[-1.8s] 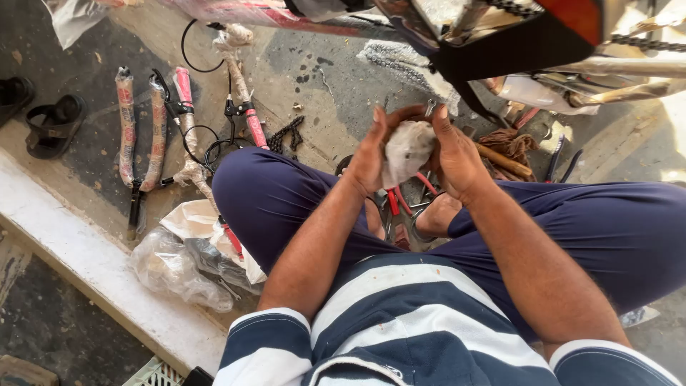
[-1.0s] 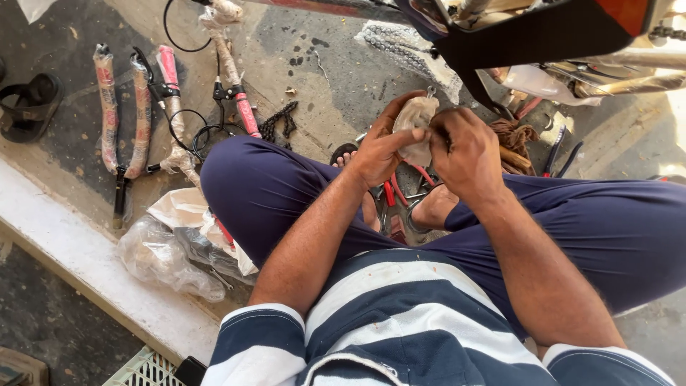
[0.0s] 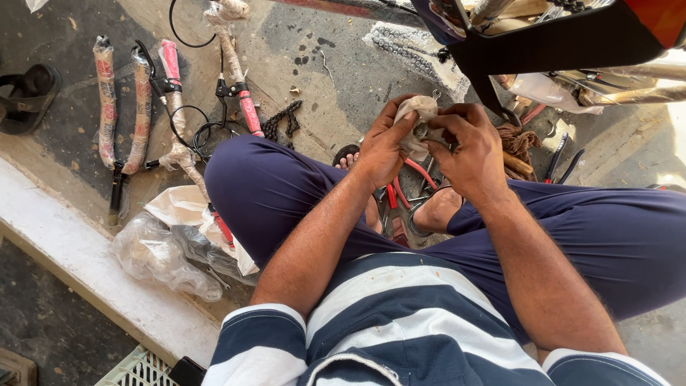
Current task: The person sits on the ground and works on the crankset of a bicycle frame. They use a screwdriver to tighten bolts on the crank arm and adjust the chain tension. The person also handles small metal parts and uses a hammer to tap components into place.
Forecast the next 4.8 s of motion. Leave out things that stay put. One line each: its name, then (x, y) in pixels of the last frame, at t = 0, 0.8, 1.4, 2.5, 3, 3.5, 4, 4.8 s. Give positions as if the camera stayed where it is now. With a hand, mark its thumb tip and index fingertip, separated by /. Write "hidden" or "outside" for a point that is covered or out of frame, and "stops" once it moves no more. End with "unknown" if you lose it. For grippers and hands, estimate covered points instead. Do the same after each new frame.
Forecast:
small clear plastic hardware bag: (416, 124) (417, 124) (417, 124) (412, 146) (414, 143) (414, 150) (409, 137) (410, 139)
brass washer: hidden hidden hidden hidden (465, 121) (449, 125) (443, 127) (434, 125)
silver washer: hidden hidden (438, 119) hidden (440, 117) (454, 135) hidden hidden
silver washer: hidden hidden hidden hidden hidden (419, 117) (408, 104) (415, 105)
left hand: (408, 112)/(417, 95) (405, 108)/(421, 94) (409, 109)/(421, 96) (420, 120)/(427, 112) (411, 108)/(423, 106) (418, 115)/(426, 110) (400, 105)/(407, 101) (409, 108)/(413, 103)
right hand: (429, 144)/(433, 124) (437, 128)/(435, 119) (443, 121)/(447, 109) (435, 128)/(433, 119) (442, 114)/(447, 108) (457, 109)/(440, 114) (447, 119)/(444, 113) (438, 130)/(441, 112)

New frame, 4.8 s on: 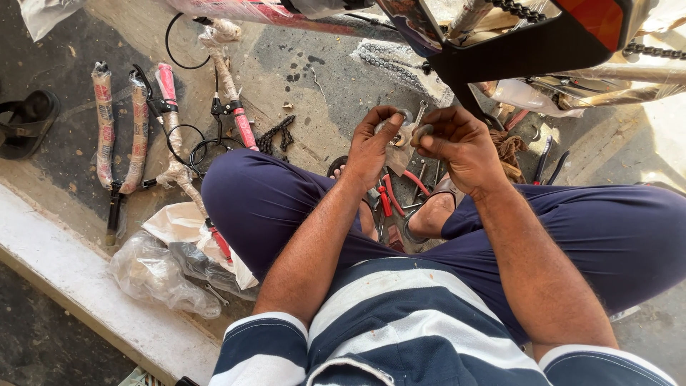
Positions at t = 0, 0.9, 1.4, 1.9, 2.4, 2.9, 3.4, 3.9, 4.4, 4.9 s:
brass washer: (422, 134) (442, 127) (428, 129) (424, 123) (421, 127) (416, 122) (389, 104) stops
silver washer: hidden hidden hidden hidden hidden (438, 129) (435, 131) (434, 133) (424, 134) (421, 137)
silver washer: (403, 116) (413, 127) (389, 109) (396, 112) (398, 113) (403, 120) (375, 105) stops
left hand: (398, 118)/(402, 114) (410, 126)/(414, 122) (387, 111)/(391, 111) (393, 114)/(395, 113) (395, 116)/(396, 113) (410, 125)/(411, 120) (383, 108)/(387, 107) stops
right hand: (427, 139)/(428, 121) (426, 126)/(433, 118) (431, 127)/(425, 114) (433, 122)/(428, 117) (427, 130)/(426, 123) (423, 128)/(425, 118) (431, 128)/(425, 114) (433, 136)/(429, 110) (430, 136)/(432, 126) (426, 140)/(434, 130)

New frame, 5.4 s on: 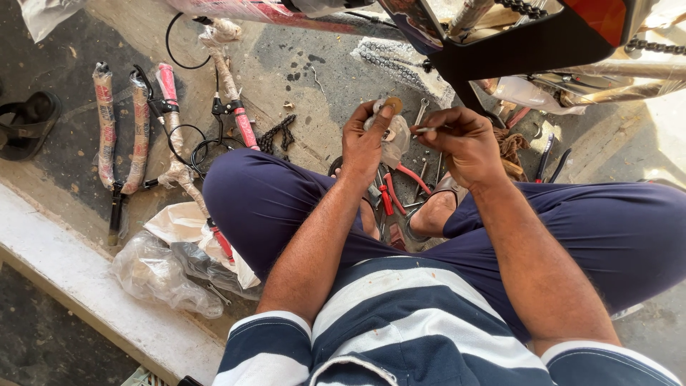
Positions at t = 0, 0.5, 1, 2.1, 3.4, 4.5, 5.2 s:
small clear plastic hardware bag: (394, 140) (398, 148) (402, 153) hidden (339, 147) stops
brass washer: (392, 105) (402, 114) (409, 126) (443, 154) hidden (458, 168) hidden
silver washer: (421, 131) hidden hidden (417, 156) stops
silver washer: (379, 106) (389, 113) hidden (426, 159) stops
small silver bolt: hidden (377, 126) (395, 134) hidden (426, 125) (453, 168) (549, 131)
left hand: (387, 111)/(388, 106) (397, 119)/(397, 113) (416, 138)/(406, 124) (377, 129)/(366, 118) (420, 123)/(427, 118) (442, 173)/(445, 167) (498, 52)/outside
right hand: (430, 135)/(434, 126) (422, 169)/(420, 160) (427, 112)/(409, 117) (440, 153)/(441, 146) (419, 155)/(422, 151) (461, 174)/(485, 161) (536, 117)/(535, 104)

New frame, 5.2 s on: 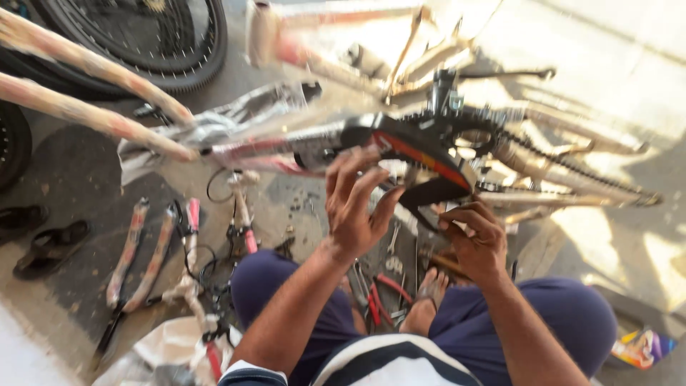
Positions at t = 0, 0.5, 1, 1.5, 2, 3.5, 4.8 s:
black and orange chain guard: (423, 161) (449, 129) (462, 119) (468, 121) (476, 123) stops
small silver bolt: (447, 229) (494, 193) (490, 143) (422, 89) (426, 85) (430, 80) (431, 76)
left hand: (401, 189)/(385, 167) (393, 133)/(382, 97) (415, 125)/(404, 90) (412, 127)/(400, 90) (416, 123)/(409, 91) (425, 126)/(426, 92) (432, 123)/(441, 55)
right hand: (447, 223)/(443, 215) (469, 184)/(470, 181) (492, 147)/(496, 148) (431, 96)/(435, 83) (439, 91)/(444, 85) (458, 97)/(441, 92) (449, 98)/(444, 91)

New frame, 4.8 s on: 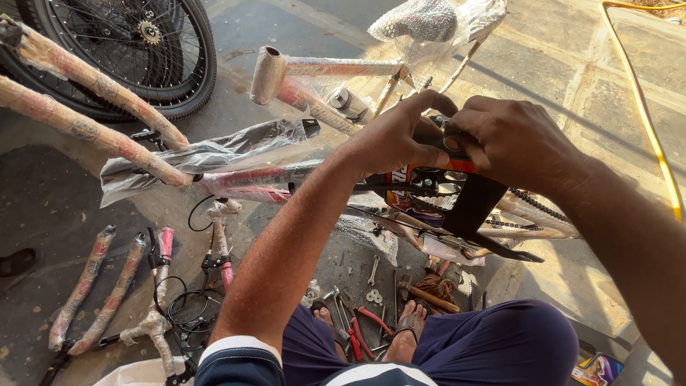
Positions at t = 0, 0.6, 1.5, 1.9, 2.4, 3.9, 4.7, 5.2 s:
black and orange chain guard: (463, 166) (465, 168) (466, 168) (465, 178) (462, 172) (463, 176) (461, 186) (489, 237)
brass washer: (451, 143) (451, 142) (451, 141) (451, 144) (452, 148) (447, 147) (437, 144) hidden
left hand: (447, 161)/(452, 110) (447, 163)/(453, 111) (444, 163)/(451, 116) (444, 164)/(449, 119) (447, 165)/(452, 123) (442, 165)/(450, 121) (442, 163)/(446, 126) (370, 207)/(353, 190)
right hand: (459, 142)/(454, 137) (460, 137)/(470, 130) (463, 138)/(462, 128) (444, 144)/(460, 132) (450, 147)/(464, 144) (460, 149)/(457, 139) (446, 148)/(454, 143) (392, 265)/(396, 259)

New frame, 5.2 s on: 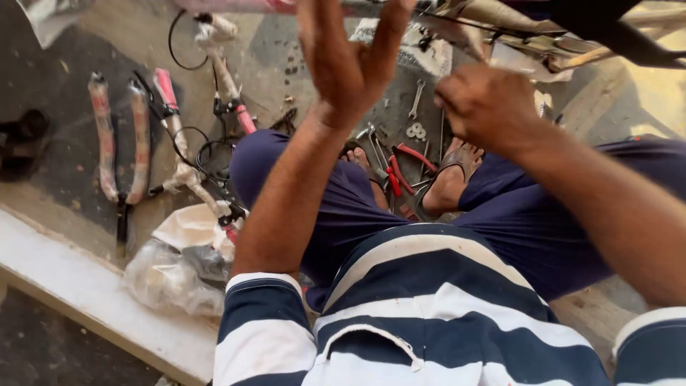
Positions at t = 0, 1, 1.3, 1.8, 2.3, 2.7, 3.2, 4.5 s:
left hand: (401, 9)/outside (403, 46)/(388, 33) (401, 51)/(386, 40) (400, 50)/(385, 41) (409, 90)/(412, 78) (422, 75)/(433, 60) (426, 83)/(435, 76) (407, 80)/(399, 55)
right hand: (439, 100)/(445, 92) (416, 119)/(423, 118) (421, 121)/(430, 122) (421, 131)/(426, 123) (418, 94)/(421, 87) (447, 103)/(448, 94) (452, 108)/(454, 96) (407, 111)/(413, 104)

